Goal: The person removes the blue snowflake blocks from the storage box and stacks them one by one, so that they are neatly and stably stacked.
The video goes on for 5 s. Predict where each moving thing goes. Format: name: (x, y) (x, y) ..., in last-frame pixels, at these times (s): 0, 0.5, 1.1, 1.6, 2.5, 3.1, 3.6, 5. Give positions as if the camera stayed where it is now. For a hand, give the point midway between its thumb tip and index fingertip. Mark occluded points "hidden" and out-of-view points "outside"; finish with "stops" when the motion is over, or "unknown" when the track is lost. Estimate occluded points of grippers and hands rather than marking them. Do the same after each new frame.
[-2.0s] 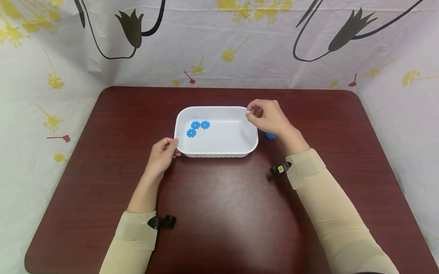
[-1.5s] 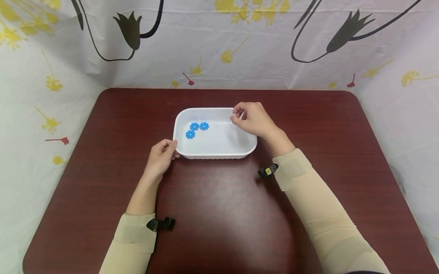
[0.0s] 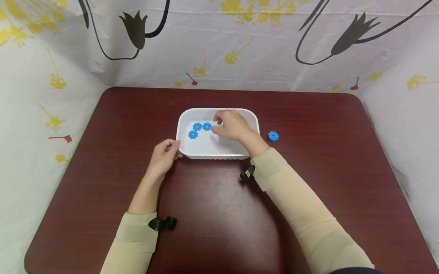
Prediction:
blue snowflake block: (207, 126) (207, 126) (206, 127) (206, 130) (207, 135) (207, 134) (208, 136) (221, 130)
right hand: (217, 125) (213, 127) (212, 128) (211, 130) (213, 137) (213, 136) (215, 138) (227, 133)

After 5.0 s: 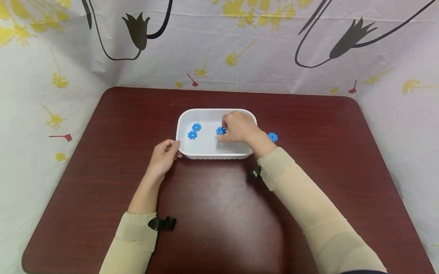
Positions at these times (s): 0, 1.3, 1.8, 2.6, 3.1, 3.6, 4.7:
blue snowflake block: (221, 131) (239, 126) (244, 123) (258, 119) (264, 121) (269, 125) (272, 135)
right hand: (227, 133) (245, 128) (251, 125) (264, 121) (270, 122) (274, 126) (278, 135)

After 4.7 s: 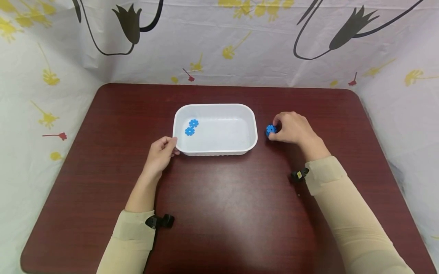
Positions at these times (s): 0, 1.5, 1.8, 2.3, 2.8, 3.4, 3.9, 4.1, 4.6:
right hand: (277, 130) (276, 129) (279, 124) (279, 116) (274, 109) (261, 103) (247, 105) (243, 107) (234, 109)

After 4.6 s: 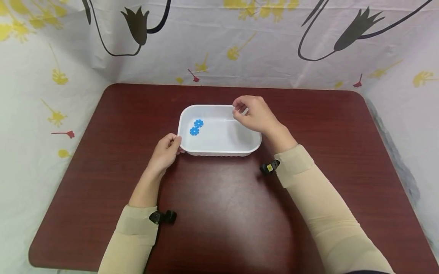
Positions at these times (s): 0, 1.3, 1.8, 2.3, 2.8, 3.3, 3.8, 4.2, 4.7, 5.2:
right hand: (238, 109) (222, 117) (215, 120) (209, 123) (204, 127) (202, 130) (199, 133) (200, 134) (199, 135) (201, 137)

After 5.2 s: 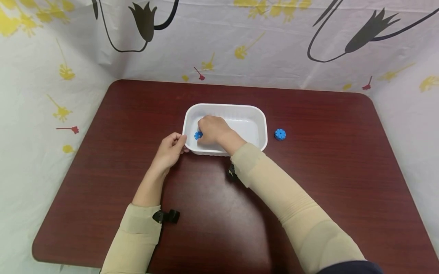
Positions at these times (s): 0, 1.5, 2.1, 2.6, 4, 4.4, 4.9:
blue snowflake block: (198, 135) (214, 129) (225, 127) (232, 125) (267, 118) (277, 119) (284, 122)
right hand: (206, 137) (219, 131) (229, 129) (238, 127) (273, 121) (283, 120) (289, 125)

